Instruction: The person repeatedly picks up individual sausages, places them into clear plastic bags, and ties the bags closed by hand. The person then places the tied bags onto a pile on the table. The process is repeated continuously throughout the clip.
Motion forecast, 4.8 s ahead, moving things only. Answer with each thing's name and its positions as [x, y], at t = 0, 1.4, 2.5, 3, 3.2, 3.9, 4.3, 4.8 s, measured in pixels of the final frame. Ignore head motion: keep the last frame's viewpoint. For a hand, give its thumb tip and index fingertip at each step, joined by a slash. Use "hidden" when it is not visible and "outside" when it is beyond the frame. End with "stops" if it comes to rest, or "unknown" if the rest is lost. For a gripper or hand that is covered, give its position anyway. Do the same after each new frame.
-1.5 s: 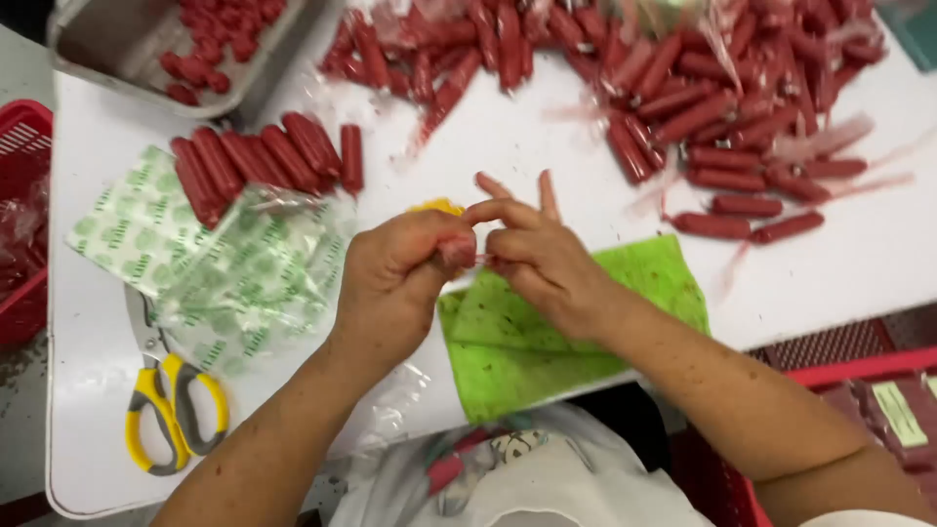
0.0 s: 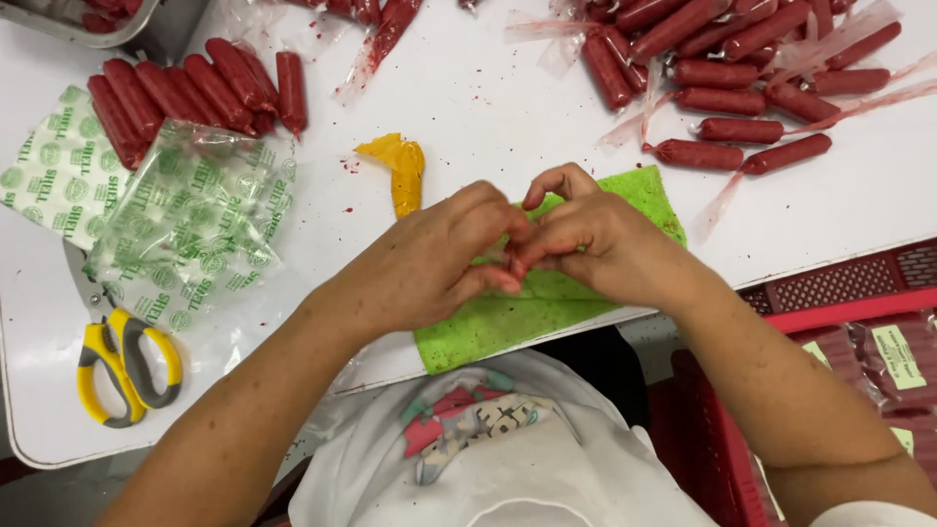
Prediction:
red sausage in clear plastic: [517, 258] [676, 14] hidden hidden hidden hidden hidden hidden
red sausage in clear plastic: [391, 29] outside [404, 222] [443, 187] [476, 256] [502, 437] [450, 270] [505, 238]
left hand: [524, 284]/[523, 241] outside [342, 245]/[319, 192] [393, 127]/[451, 161] [484, 248]/[480, 249] [466, 422]/[455, 433] [492, 272]/[496, 281] [490, 242]/[475, 228]
right hand: [526, 264]/[510, 270] [667, 83]/[680, 13] [422, 229]/[416, 240] [455, 208]/[432, 220] [493, 260]/[454, 255] [506, 443]/[505, 455] [498, 247]/[502, 240] [506, 246]/[507, 242]

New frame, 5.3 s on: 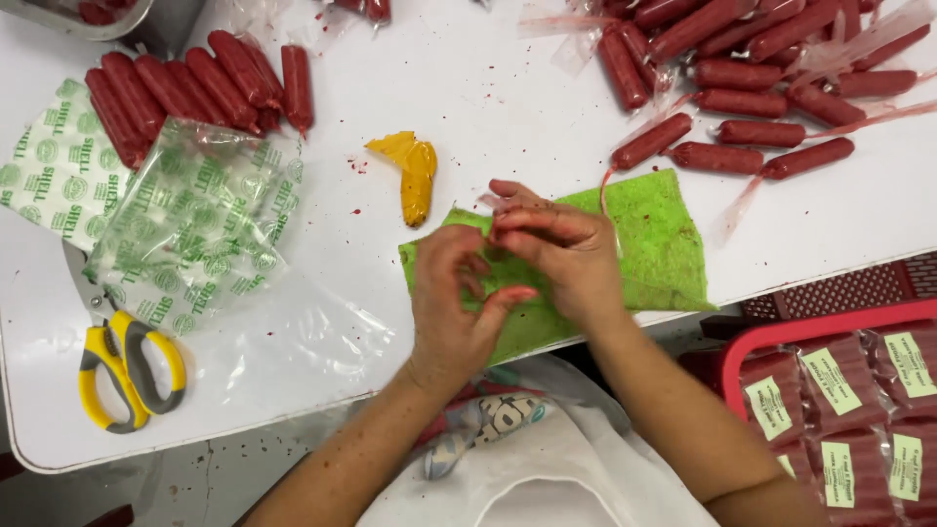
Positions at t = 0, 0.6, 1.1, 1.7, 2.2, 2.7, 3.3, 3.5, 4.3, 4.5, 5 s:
red sausage in clear plastic: [501, 234] [594, 166] [574, 144] [549, 118] stops
red sausage in clear plastic: hidden [531, 33] [506, 102] [494, 259] [405, 332] [310, 298] [315, 186] [408, 220] [577, 330] [536, 243] [520, 279]
left hand: [529, 288]/[473, 234] [524, 11]/[548, 4] [491, 138]/[500, 86] [493, 291]/[467, 302] [426, 348]/[438, 295] [274, 285]/[249, 201] [152, 172]/[162, 129] [297, 219]/[325, 195] [476, 343]/[493, 338] [516, 309]/[531, 318] [538, 344]/[499, 284]
right hand: [496, 244]/[498, 223] [556, 112]/[558, 103] [592, 59]/[542, 54] [537, 267]/[486, 239] [388, 340]/[408, 309] [236, 201]/[247, 181] [191, 183]/[187, 115] [341, 231]/[319, 240] [583, 373]/[565, 365] [542, 277]/[557, 253] [517, 302]/[498, 307]

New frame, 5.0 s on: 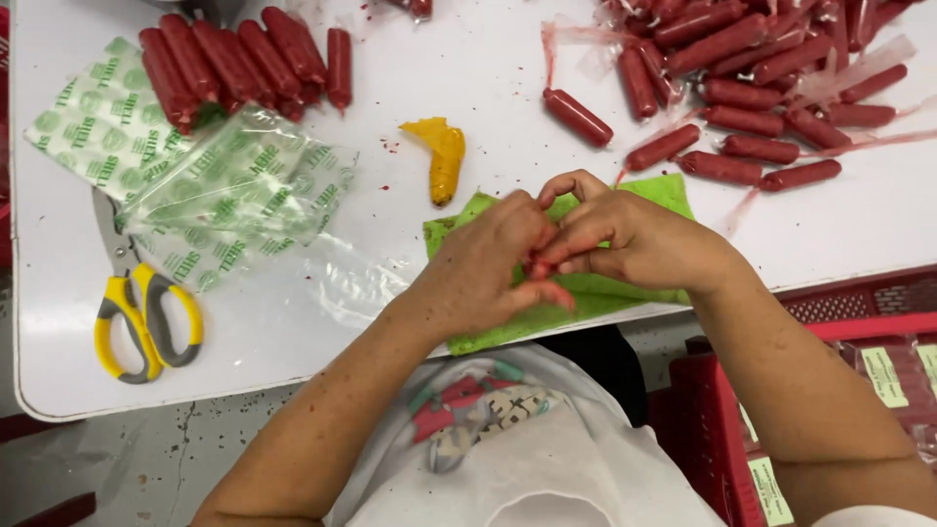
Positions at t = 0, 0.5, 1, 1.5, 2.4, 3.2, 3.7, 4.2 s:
red sausage in clear plastic: [539, 266] [532, 264] [684, 106] stops
red sausage in clear plastic: outside outside outside [532, 215] [516, 250] [505, 282] [501, 267] [551, 237]
left hand: [576, 304]/[539, 251] [565, 219]/[574, 219] outside [520, 193]/[493, 179] [522, 193]/[549, 171] [488, 359]/[488, 374] [545, 279]/[560, 304] [579, 276]/[558, 217]
right hand: [551, 272]/[533, 275] [543, 238]/[571, 213] [733, 58]/outside [554, 139]/[538, 138] [499, 211]/[485, 216] [502, 341]/[484, 333] [551, 255]/[549, 259] [559, 242]/[547, 245]

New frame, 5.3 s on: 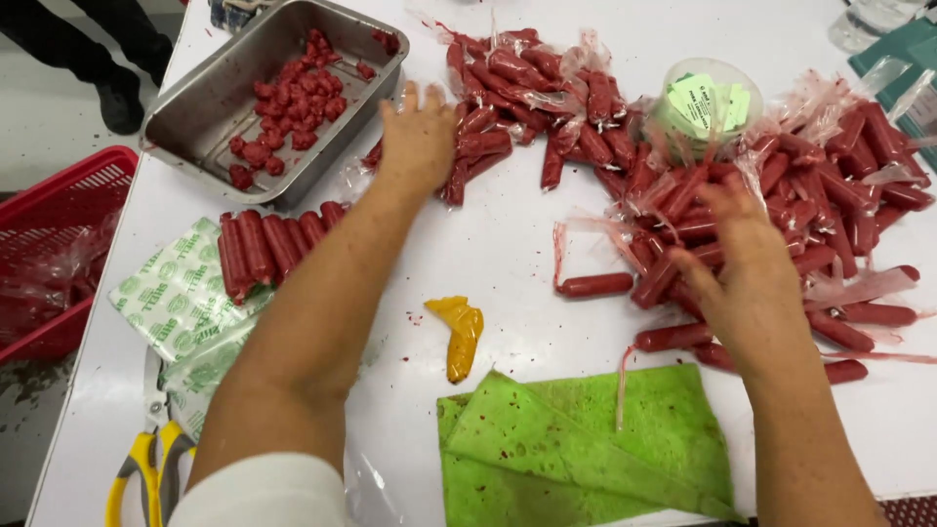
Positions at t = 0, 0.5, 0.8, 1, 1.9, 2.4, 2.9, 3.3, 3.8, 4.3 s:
red sausage in clear plastic: hidden [585, 343] [582, 511] [543, 476] [550, 460] [554, 430] [565, 465] [695, 205] stops
red sausage in clear plastic: hidden hidden hidden hidden hidden [514, 191] [514, 191] [528, 170] [571, 366] [531, 497]
left hand: [436, 149]/[475, 114] [577, 239]/[562, 240] [449, 434]/[447, 447] [396, 524]/[459, 522] [519, 460]/[539, 470] [571, 465]/[549, 430] [571, 375]/[570, 383] [531, 223]/[534, 219] [586, 299]/[593, 321] outside
right hand: [668, 260]/[686, 209] [587, 283]/[603, 292] [585, 513]/[585, 516] outside [562, 465]/[564, 469] [558, 426]/[548, 404] [549, 413]/[545, 424] [707, 219]/[713, 161] [584, 359]/[561, 351] outside

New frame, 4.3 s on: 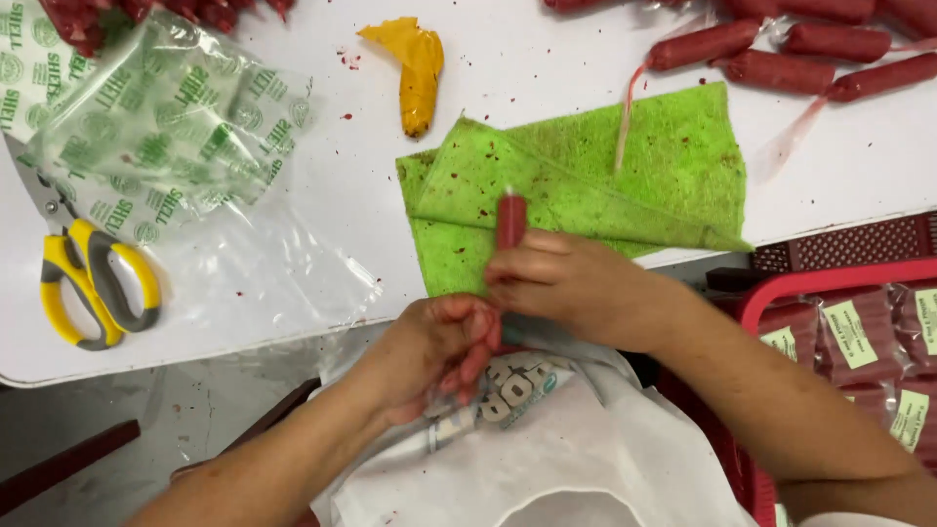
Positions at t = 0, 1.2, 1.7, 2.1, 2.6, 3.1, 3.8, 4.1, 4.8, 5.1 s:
red sausage in clear plastic: [509, 237] [534, 128] [545, 127] [533, 123] outside stops
red sausage in clear plastic: outside outside outside outside outside [522, 81] [529, 326] [526, 245] [544, 176] [566, 173]
left hand: [488, 317]/[501, 332] [568, 174]/[514, 120] [540, 113]/[524, 59] [517, 106]/[546, 106] outside outside/[564, 31] [480, 349]/[514, 356] [549, 233]/[554, 228] [577, 208]/[531, 178] [589, 116]/[600, 110]
right hand: [514, 311]/[490, 301] [530, 139]/[531, 119] [529, 119]/[568, 89] [550, 115]/[519, 139] outside [527, 111]/[503, 127] [549, 357]/[534, 355] [586, 211]/[581, 199] [552, 174]/[541, 163] [562, 149]/[596, 121]

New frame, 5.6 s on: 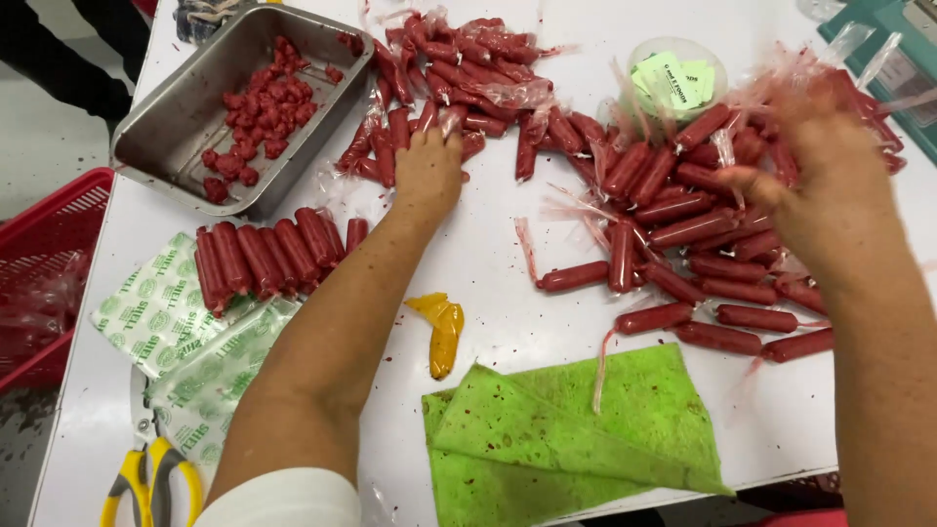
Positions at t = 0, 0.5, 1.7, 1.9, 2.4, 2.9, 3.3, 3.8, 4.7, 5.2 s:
red sausage in clear plastic: [463, 148] [558, 351] outside [484, 511] [545, 485] [536, 433] [572, 478] [511, 449] [524, 473] [528, 445]
left hand: [463, 165]/[467, 142] [479, 351]/[516, 337] outside [528, 457]/[534, 464] [547, 485]/[530, 449] [536, 381]/[547, 379] [463, 451]/[503, 464] outside [550, 499]/[521, 450] [519, 439]/[525, 420]
right hand: [727, 181]/[741, 115] [591, 364]/[556, 295] outside [528, 459]/[537, 462] [546, 462]/[538, 465] [559, 386]/[574, 354] [580, 453]/[579, 471] [506, 526]/[484, 519] [548, 481]/[524, 470] [517, 438]/[556, 399]

